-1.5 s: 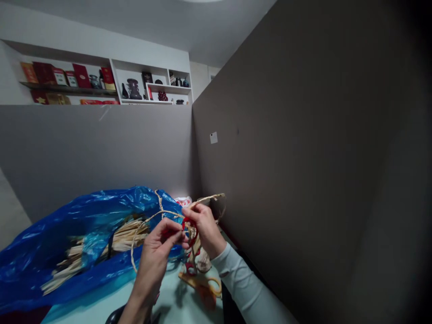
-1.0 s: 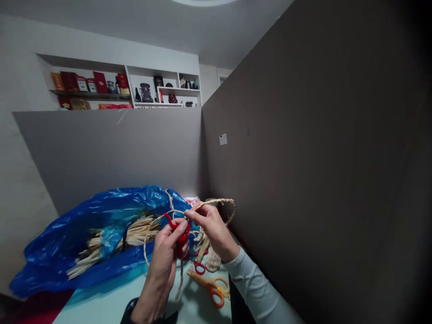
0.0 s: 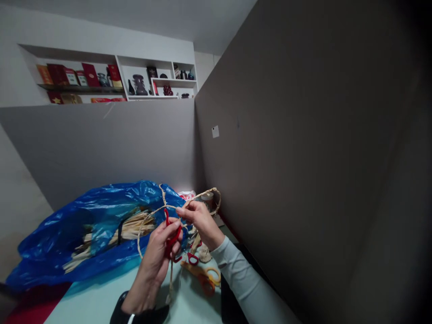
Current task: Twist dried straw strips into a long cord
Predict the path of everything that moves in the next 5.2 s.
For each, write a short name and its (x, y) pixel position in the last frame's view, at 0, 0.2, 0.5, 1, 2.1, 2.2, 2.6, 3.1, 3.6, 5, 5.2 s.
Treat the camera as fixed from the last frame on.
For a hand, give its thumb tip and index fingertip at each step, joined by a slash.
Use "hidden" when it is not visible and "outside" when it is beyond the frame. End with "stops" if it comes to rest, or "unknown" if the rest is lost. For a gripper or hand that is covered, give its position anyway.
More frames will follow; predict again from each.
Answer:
red pipe cleaner: (171, 234) (178, 228) (186, 219) (187, 212) (159, 210) (158, 217) (159, 228) (163, 220) (167, 227) (167, 234) (167, 235)
twisted straw cord: (178, 212) (182, 211) (189, 208) (181, 213) (162, 216) (158, 217) (156, 220) (158, 216) (166, 212) (162, 215) (162, 214)
left hand: (184, 220)/(178, 226) (187, 222)/(184, 230) (187, 223)/(189, 229) (172, 227)/(169, 227) (147, 219)/(158, 216) (144, 216)/(158, 213) (152, 225)/(157, 225) (157, 221)/(157, 223) (163, 220)/(164, 213) (160, 221)/(162, 222) (158, 222)/(163, 223)
right hand: (176, 209)/(183, 215) (180, 206)/(186, 213) (188, 199)/(193, 207) (200, 191)/(204, 202) (179, 226)/(163, 218) (178, 230)/(160, 225) (174, 229)/(161, 233) (169, 214)/(165, 219) (162, 221)/(162, 222) (164, 224)/(160, 228) (164, 225)/(160, 228)

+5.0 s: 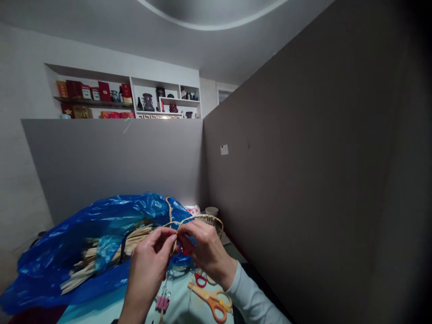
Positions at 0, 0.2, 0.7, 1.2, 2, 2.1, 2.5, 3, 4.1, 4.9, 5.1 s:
red pipe cleaner: (184, 248) (185, 249) (183, 258) (186, 259) (179, 253) (178, 253) (172, 236) (181, 221) (183, 221) (181, 217) (178, 217)
twisted straw cord: (179, 228) (179, 227) (180, 227) (184, 228) (184, 231) (185, 232) (181, 245) (184, 236) (185, 234) (183, 235) (179, 233)
left hand: (177, 234)/(177, 236) (177, 235)/(179, 236) (179, 234)/(182, 234) (184, 235)/(186, 233) (179, 233)/(178, 235) (179, 232)/(179, 235) (179, 234)/(178, 245) (179, 231)/(177, 234) stops
right hand: (181, 237)/(178, 241) (181, 239)/(178, 241) (185, 236)/(180, 238) (191, 237)/(187, 239) (191, 227)/(187, 229) (189, 229)/(186, 229) (186, 241)/(182, 239) (187, 233)/(188, 232) (186, 231)/(187, 241) (185, 234)/(183, 233) (184, 232)/(180, 233)

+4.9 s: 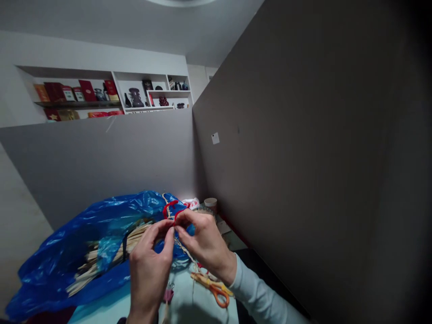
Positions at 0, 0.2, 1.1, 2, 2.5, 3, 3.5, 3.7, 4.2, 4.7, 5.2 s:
red pipe cleaner: (172, 212) (168, 213) (169, 220) (175, 223) (175, 223) (171, 221) (170, 224) (173, 222) (172, 222) (170, 213) (170, 217)
left hand: (173, 228)/(172, 225) (173, 228)/(170, 227) (175, 233)/(172, 237) (179, 234)/(178, 234) (179, 236)/(178, 236) (176, 233)/(178, 232) (176, 238)/(179, 238) (177, 237)/(180, 236) (179, 240)/(183, 244) (178, 225)/(174, 230) (170, 228)/(174, 226)
right hand: (177, 229)/(174, 229) (175, 227)/(171, 230) (176, 239)/(174, 244) (183, 237)/(180, 241) (182, 235)/(178, 238) (182, 233)/(178, 236) (182, 235)/(177, 239) (183, 235)/(178, 237) (184, 227)/(180, 229) (181, 224)/(180, 222) (180, 231)/(175, 224)

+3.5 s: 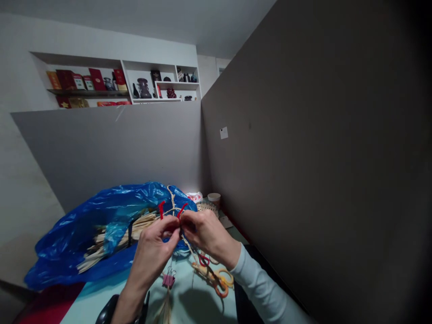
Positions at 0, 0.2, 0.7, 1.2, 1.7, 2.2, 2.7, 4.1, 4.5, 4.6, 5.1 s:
red pipe cleaner: (175, 214) (178, 212) (177, 212) (176, 203) (176, 208) (178, 214) (175, 226) (180, 219) (180, 219) (180, 219) (151, 228)
twisted straw cord: (181, 227) (182, 227) (185, 227) (182, 220) (179, 220) (178, 224) (183, 217) (186, 206) (186, 198) (187, 201) (177, 209)
left hand: (180, 228)/(183, 228) (181, 227)/(184, 226) (183, 230)/(187, 234) (183, 216)/(179, 220) (176, 218)/(179, 216) (176, 218)/(175, 221) (180, 220)/(185, 217) (184, 207)/(184, 218) (187, 195)/(185, 206) (188, 197)/(184, 207) (160, 208)/(154, 220)
right hand: (186, 226)/(181, 229) (187, 226)/(182, 227) (189, 218)/(185, 219) (186, 215)/(185, 213) (184, 222)/(180, 215) (185, 224)/(179, 226) (189, 219)/(185, 220) (188, 212)/(189, 202) (192, 196)/(189, 192) (191, 199)/(192, 200) (215, 186)/(216, 190)

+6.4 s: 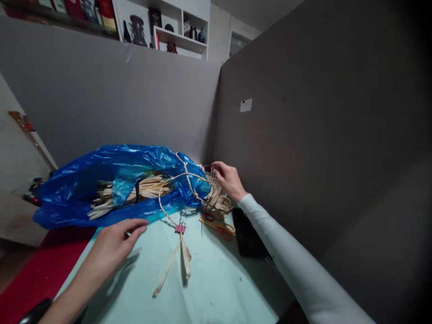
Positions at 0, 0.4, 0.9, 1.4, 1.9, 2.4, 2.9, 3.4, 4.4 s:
twisted straw cord: (177, 177) (176, 228) (178, 230) (180, 230) (182, 229) (182, 226) (181, 225) (183, 227) (185, 225)
left hand: (147, 227)/(150, 226) (174, 235)/(175, 235) (176, 241)/(181, 236) (186, 234)/(184, 240) (188, 237)/(185, 245) (190, 236)/(187, 241) (191, 236)/(185, 241) (192, 238)/(186, 241) (192, 231)/(189, 236)
right hand: (216, 172)/(211, 168) (186, 231)/(186, 233) (189, 248)/(187, 245) (188, 243)/(187, 246) (196, 245)/(194, 251) (193, 243)/(189, 249) (186, 238)/(184, 232) (187, 235)/(189, 236) (188, 236)/(188, 243)

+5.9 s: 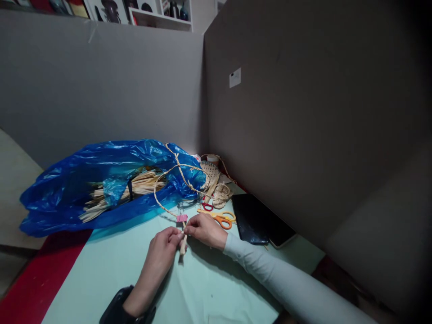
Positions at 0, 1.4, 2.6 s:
right hand: (186, 231)/(187, 237) (185, 249)/(185, 245) (188, 233)/(188, 242)

